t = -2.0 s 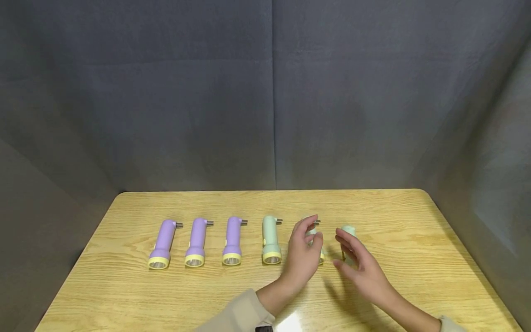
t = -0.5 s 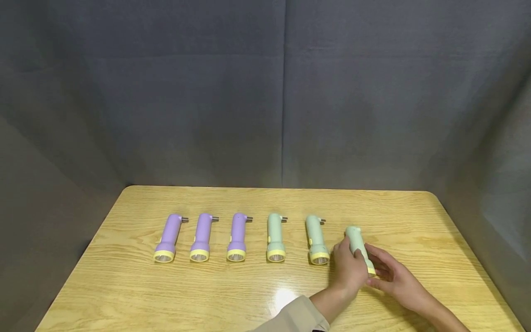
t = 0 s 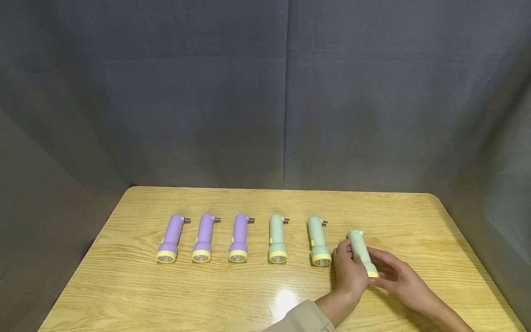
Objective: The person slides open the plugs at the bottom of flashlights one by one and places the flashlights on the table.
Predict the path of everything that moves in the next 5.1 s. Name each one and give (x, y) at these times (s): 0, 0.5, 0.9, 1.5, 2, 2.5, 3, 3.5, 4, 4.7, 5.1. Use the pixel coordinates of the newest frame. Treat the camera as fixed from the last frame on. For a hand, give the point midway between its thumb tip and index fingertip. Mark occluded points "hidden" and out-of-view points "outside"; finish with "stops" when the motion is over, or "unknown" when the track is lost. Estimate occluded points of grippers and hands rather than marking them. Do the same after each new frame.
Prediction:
green flashlight with yellow rim: (362, 253) (362, 254) (361, 254) (362, 254) (366, 249) (368, 244) (359, 240) (344, 239) (326, 238) (307, 236) (299, 237)
left hand: (352, 241) (352, 241) (353, 242) (354, 242) (358, 238) (360, 231) (351, 227) (336, 226) (319, 225) (301, 223) (289, 218)
right hand: (363, 258) (362, 258) (363, 259) (363, 259) (366, 254) (369, 247) (360, 245) (345, 244) (328, 243) (310, 241) (302, 243)

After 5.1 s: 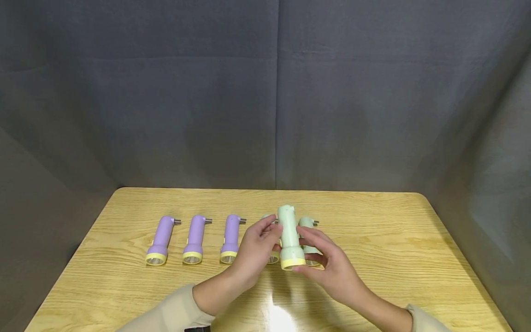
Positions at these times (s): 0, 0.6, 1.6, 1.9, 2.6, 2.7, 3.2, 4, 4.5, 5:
green flashlight with yellow rim: (290, 237) (285, 238) (293, 242) (294, 243) (294, 243) (294, 243) (293, 243) (294, 244) (292, 248) (291, 248)
left hand: (280, 218) (281, 217) (290, 221) (291, 224) (292, 230) (292, 230) (291, 230) (288, 224) (289, 227) (287, 229)

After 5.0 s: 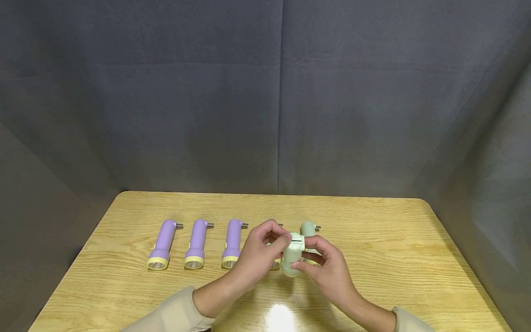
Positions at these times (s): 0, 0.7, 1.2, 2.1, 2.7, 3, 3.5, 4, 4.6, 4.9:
left hand: (290, 234) (289, 234) (290, 234) (292, 234) (292, 230) (292, 229) (292, 230) (292, 230) (288, 220) (286, 216)
right hand: (292, 250) (291, 251) (291, 251) (290, 248) (292, 244) (292, 244) (292, 242) (293, 242) (297, 239) (297, 244)

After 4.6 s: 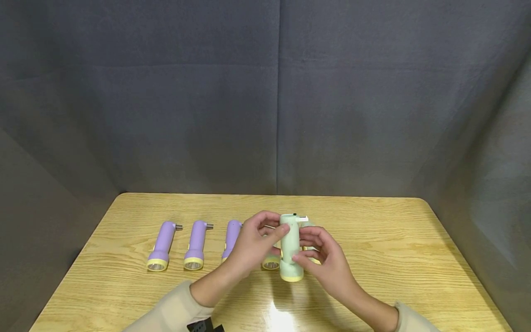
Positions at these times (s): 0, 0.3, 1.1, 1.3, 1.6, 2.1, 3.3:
green flashlight with yellow rim: (290, 246) (289, 244) (290, 240) (290, 238) (291, 237) (293, 239) (337, 232)
left hand: (287, 221) (285, 216) (282, 214) (283, 216) (283, 219) (285, 221) (327, 216)
right hand: (296, 239) (296, 244) (294, 247) (294, 245) (295, 243) (298, 245) (341, 242)

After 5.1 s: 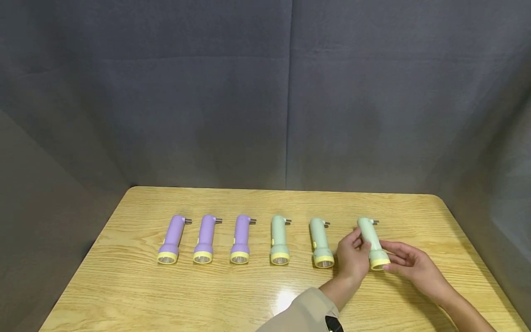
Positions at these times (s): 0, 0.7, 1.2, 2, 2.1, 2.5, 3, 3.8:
right hand: (375, 249) (374, 250) (373, 249) (372, 248) (372, 247) (373, 246) (374, 246) (382, 236)

